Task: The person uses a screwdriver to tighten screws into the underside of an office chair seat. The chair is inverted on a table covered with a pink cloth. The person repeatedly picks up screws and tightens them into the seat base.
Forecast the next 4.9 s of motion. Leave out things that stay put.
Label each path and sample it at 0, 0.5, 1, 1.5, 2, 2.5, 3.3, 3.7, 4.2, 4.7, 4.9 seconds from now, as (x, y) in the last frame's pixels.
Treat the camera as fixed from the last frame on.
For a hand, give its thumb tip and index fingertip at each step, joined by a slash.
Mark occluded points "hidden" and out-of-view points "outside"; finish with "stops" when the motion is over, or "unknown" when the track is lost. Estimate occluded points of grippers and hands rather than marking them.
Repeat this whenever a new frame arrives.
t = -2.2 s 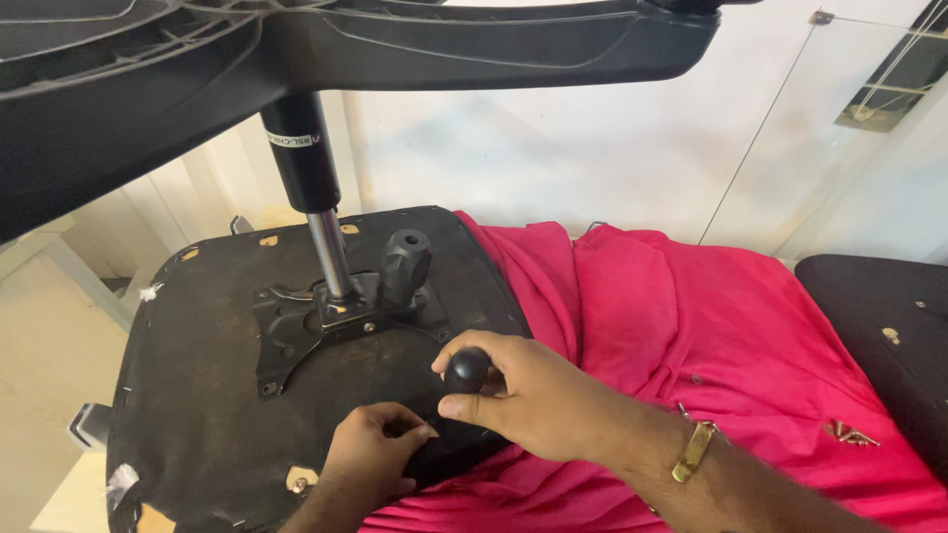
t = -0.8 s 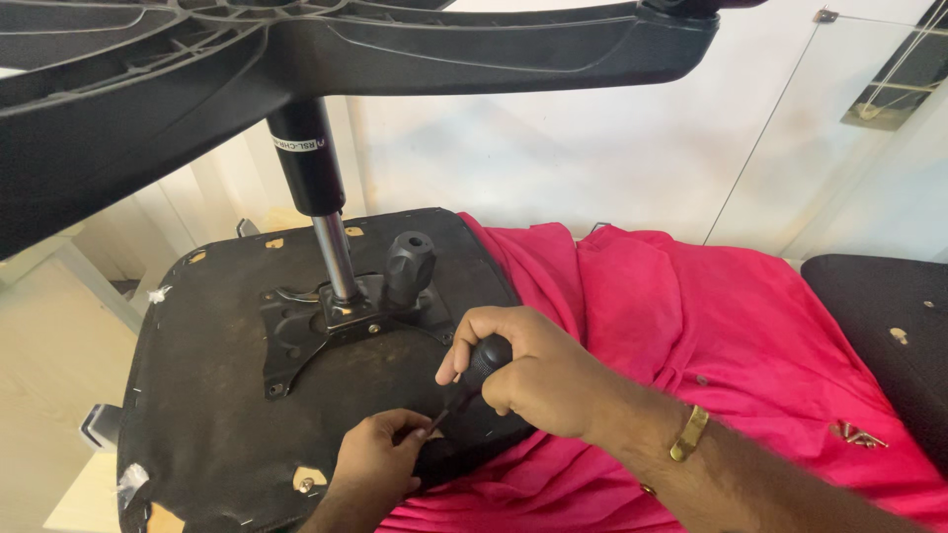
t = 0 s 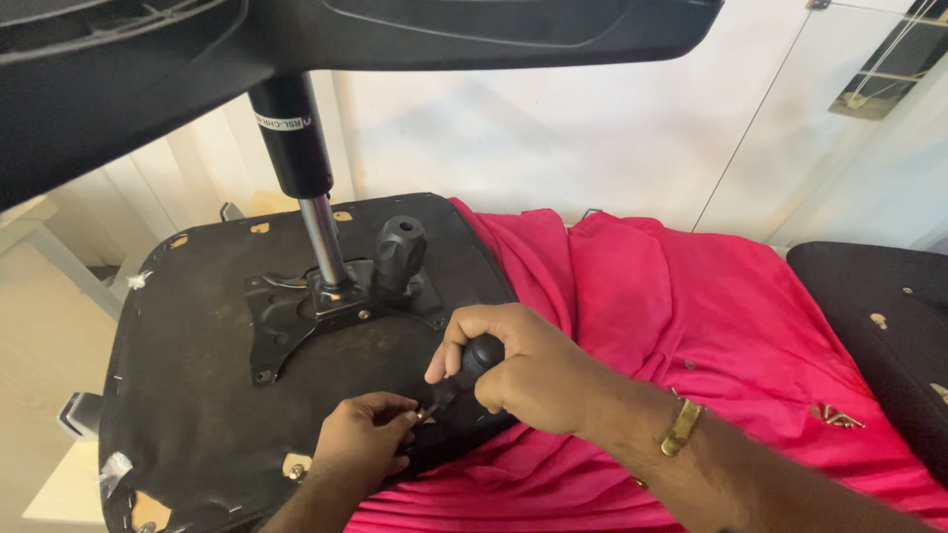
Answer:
black-handled screwdriver: (461, 376) (461, 375) (457, 369) (455, 369) (454, 368) (445, 370) (429, 374) (415, 374) (411, 373) stops
left hand: (412, 419)/(416, 411) (414, 429)/(419, 414) (415, 426)/(421, 410) (415, 427)/(421, 416) (414, 429)/(420, 417) (422, 434)/(426, 418) (435, 414)/(424, 415) stops
right hand: (491, 393)/(460, 377) (502, 386)/(469, 367) (501, 383)/(475, 363) (496, 384)/(465, 365) (501, 382)/(468, 364) (490, 377)/(461, 389) (453, 387)/(415, 377) (419, 385)/(369, 358) (401, 346)/(374, 339) (385, 339)/(374, 322) (400, 335)/(365, 323)

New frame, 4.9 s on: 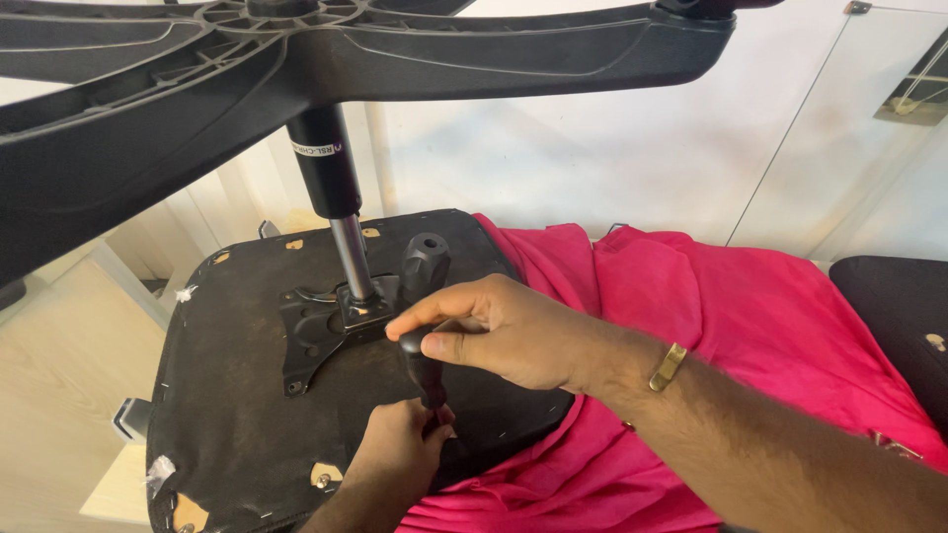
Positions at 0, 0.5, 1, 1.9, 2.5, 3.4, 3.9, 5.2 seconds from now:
right hand: (423, 344)/(391, 332) (430, 352)/(394, 317) (414, 390)/(392, 361) (452, 374)/(426, 348) (422, 391)/(441, 354) (442, 363)/(425, 333) (463, 356)/(417, 349) (432, 373)/(415, 338)

